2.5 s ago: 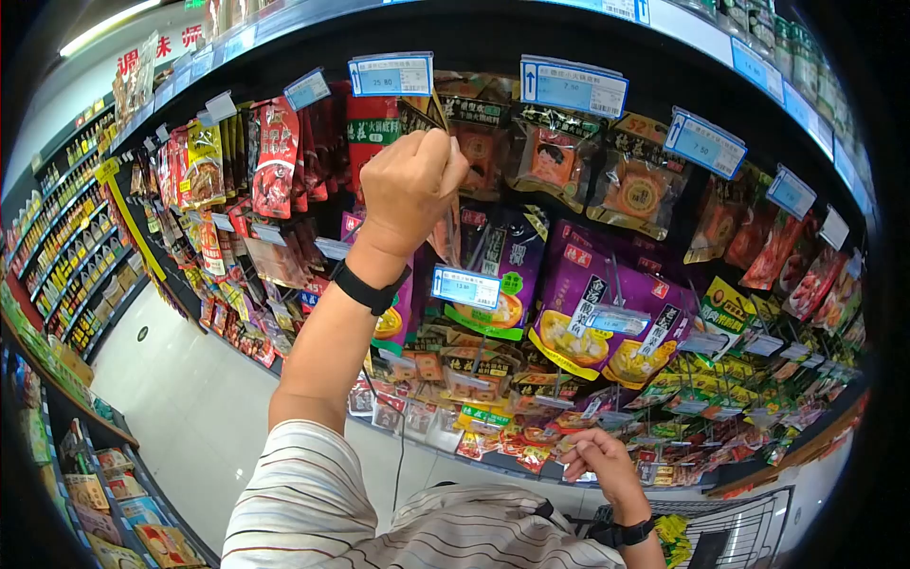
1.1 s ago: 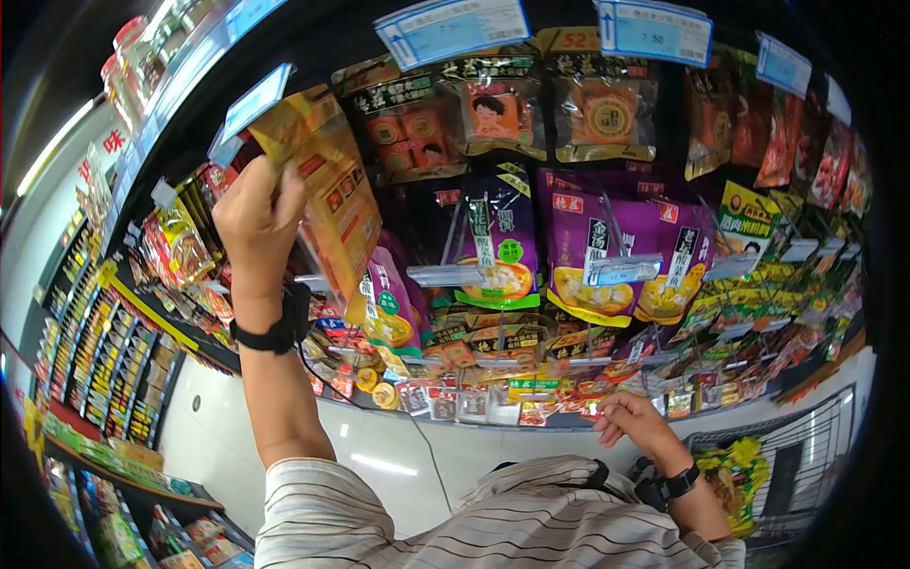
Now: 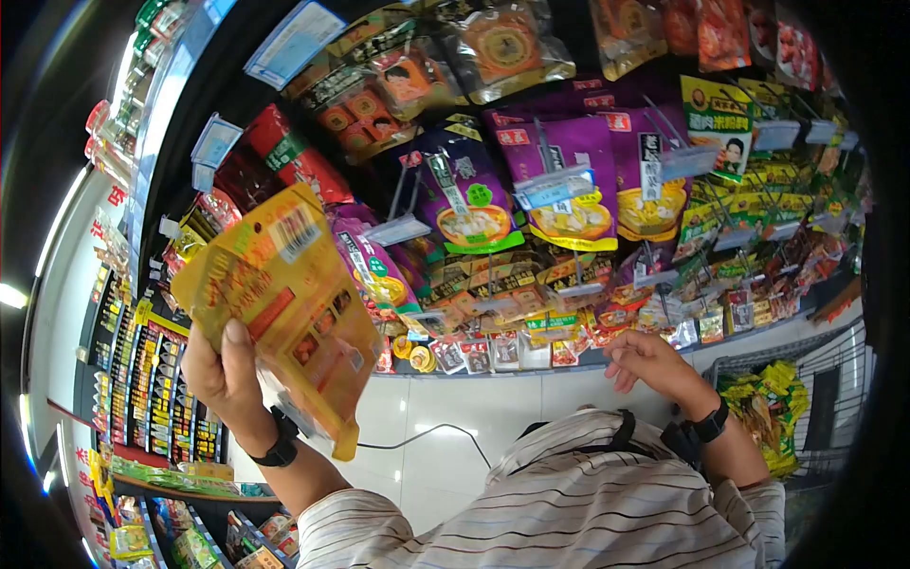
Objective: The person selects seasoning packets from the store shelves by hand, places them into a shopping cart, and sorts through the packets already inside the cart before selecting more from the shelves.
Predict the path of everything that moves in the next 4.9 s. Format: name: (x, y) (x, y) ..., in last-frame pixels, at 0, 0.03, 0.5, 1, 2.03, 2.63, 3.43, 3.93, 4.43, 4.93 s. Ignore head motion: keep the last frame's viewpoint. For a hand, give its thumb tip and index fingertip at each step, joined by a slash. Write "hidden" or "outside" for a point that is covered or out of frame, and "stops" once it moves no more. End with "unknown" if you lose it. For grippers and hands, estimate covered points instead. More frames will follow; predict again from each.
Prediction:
yellow hot pot seasoning packet: (291, 313) (301, 316) (591, 362) (731, 424) (774, 467) stops
left hand: (230, 321)/(230, 300) (240, 329)/(241, 307) (606, 401)/(614, 376) (749, 420)/(751, 408) (689, 392)/(687, 384) (689, 386)/(686, 379) (605, 341)/(604, 319) (590, 315)/(570, 272) (585, 314)/(568, 275) (564, 319)/(550, 282)
right hand: (618, 354)/(609, 354) (620, 355)/(610, 355) (707, 400)/(732, 345) (775, 442)/(778, 441) (796, 459)/(801, 455) (809, 438)/(809, 439) (739, 382)/(735, 379) (700, 396)/(700, 393) (697, 454)/(710, 450) (699, 450)/(708, 448)

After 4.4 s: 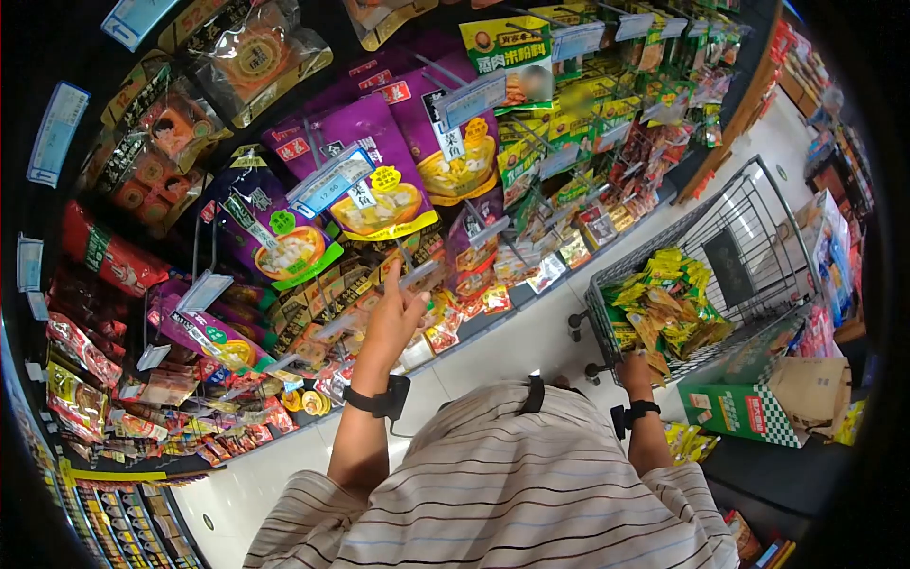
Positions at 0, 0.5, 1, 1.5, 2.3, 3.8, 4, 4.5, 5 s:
left hand: (427, 296)/(395, 266) (409, 310)/(381, 279) (387, 296)/(363, 269) (390, 315)/(366, 291) (418, 366)/(401, 348) (508, 455)/(490, 440) (520, 438)/(504, 423) (547, 409)/(530, 391) (520, 432)/(501, 418)
right hand: (619, 365)/(630, 356) (620, 361)/(627, 355) (613, 335)/(617, 332) (592, 336)/(596, 332) (567, 326)/(567, 323) (614, 410)/(611, 397) (628, 397)/(624, 391) (656, 393)/(652, 393) (640, 395)/(633, 392)

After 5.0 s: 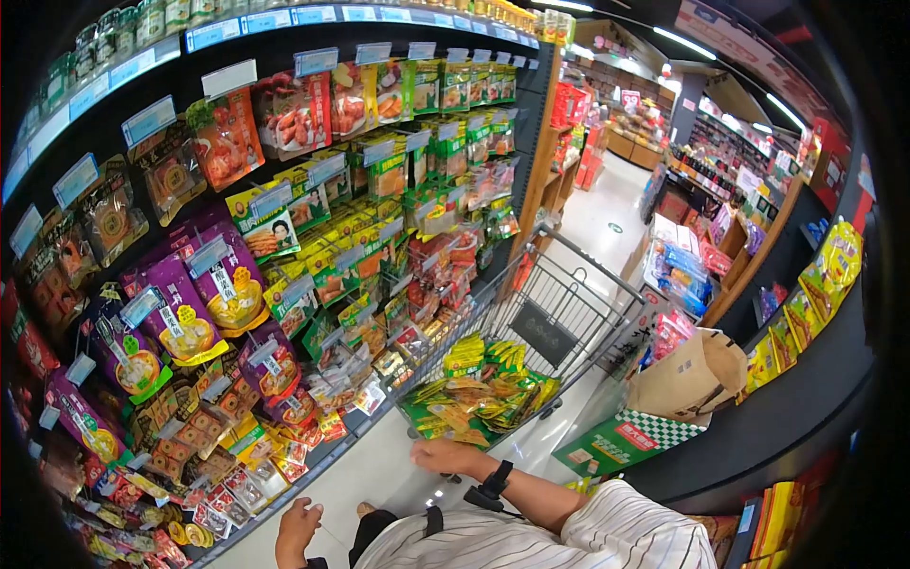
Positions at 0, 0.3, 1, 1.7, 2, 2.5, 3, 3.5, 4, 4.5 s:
left hand: (319, 509)/(308, 502) (320, 513)/(309, 507) (316, 515)/(304, 510) (310, 528)/(299, 524) (308, 536)/(300, 534) (312, 542)/(300, 537) (321, 535)/(310, 531) (325, 531)/(314, 528) (325, 527)/(311, 520) (310, 535)/(285, 529)
right hand: (413, 459)/(414, 460) (409, 460)/(412, 461) (413, 468)/(414, 467) (404, 477)/(405, 475) (399, 484)/(401, 483) (398, 488)/(400, 488) (408, 487)/(411, 487) (410, 485)/(413, 486) (411, 477)/(412, 477) (398, 482)/(400, 480)

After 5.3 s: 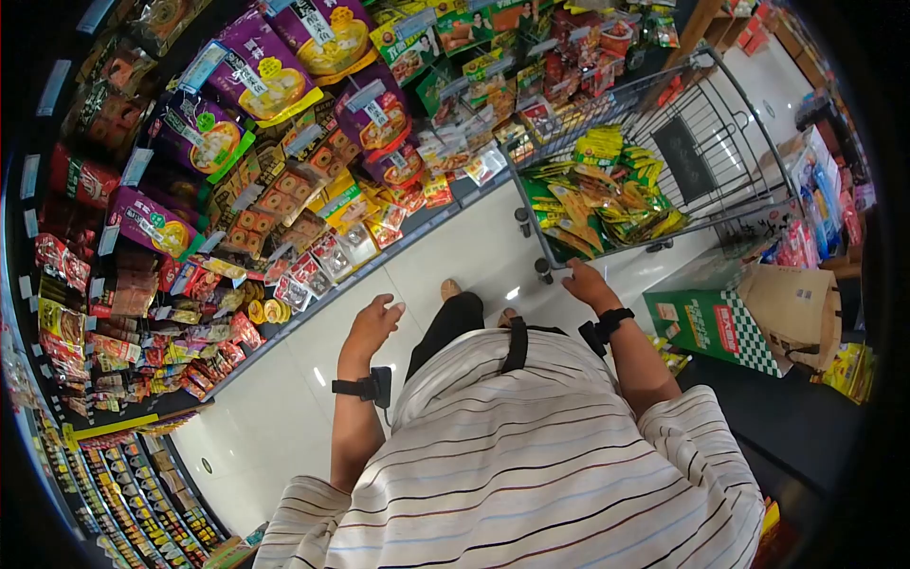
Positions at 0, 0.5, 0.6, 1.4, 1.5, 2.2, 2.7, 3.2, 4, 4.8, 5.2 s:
wire shopping cart: (647, 171) (647, 173) (649, 172) (652, 169) (652, 168) (647, 161) (643, 168) (642, 161) (581, 136) stops
left hand: (402, 306)/(391, 300) (408, 302)/(396, 296) (409, 302)/(398, 295) (410, 304)/(397, 299) (409, 306)/(397, 301) (426, 254)/(414, 251) (440, 195)/(429, 195) (455, 200)/(444, 205) (465, 262)/(458, 275) (428, 157)/(416, 150) (424, 148)/(416, 142)
right hand: (563, 281)/(568, 267) (570, 266)/(576, 255) (570, 266)/(577, 256) (579, 256)/(582, 252) (579, 254)/(582, 251) (596, 260)/(598, 255) (630, 238)/(625, 245) (639, 227)/(634, 232) (603, 201)/(597, 214) (538, 186)/(534, 170) (538, 189)/(535, 179)

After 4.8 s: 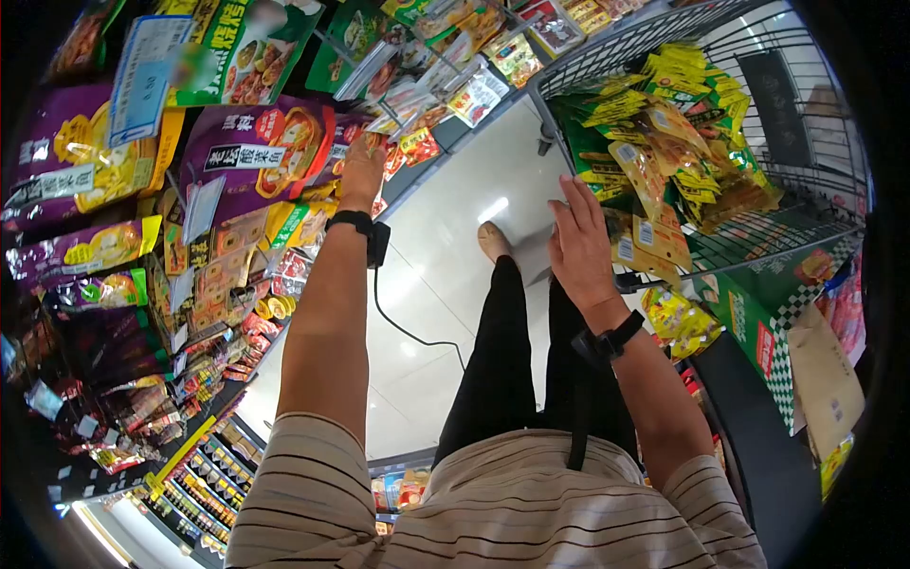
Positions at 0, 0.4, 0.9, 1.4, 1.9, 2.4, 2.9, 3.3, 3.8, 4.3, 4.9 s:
left hand: (380, 147)/(361, 134) (373, 122)/(360, 111) (392, 128)/(381, 115) (364, 110)/(357, 117) (344, 111)/(345, 104) (377, 83)/(371, 73) (382, 78)/(375, 73) (381, 105)/(374, 102) (363, 92)/(359, 87) (375, 107)/(365, 97) (381, 112)/(363, 99)

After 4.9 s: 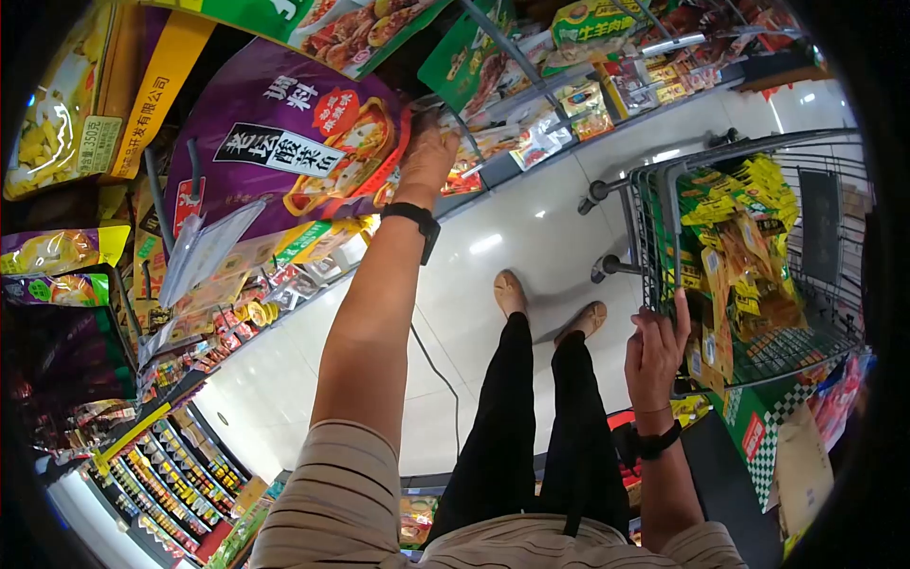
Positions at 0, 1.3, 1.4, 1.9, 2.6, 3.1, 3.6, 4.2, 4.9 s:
bunch of small white seasoning sachets: (476, 142) (484, 144) (485, 147) (504, 176) (536, 292) (559, 283) (571, 296) (569, 306) (567, 321)
left hand: (455, 134)/(434, 110) (458, 136)/(445, 135) (459, 143)/(447, 142) (473, 185)/(465, 179) (516, 321)/(517, 319) (453, 199)/(451, 183) (436, 124)/(433, 126) (433, 124)/(431, 126) (447, 124)/(449, 128)

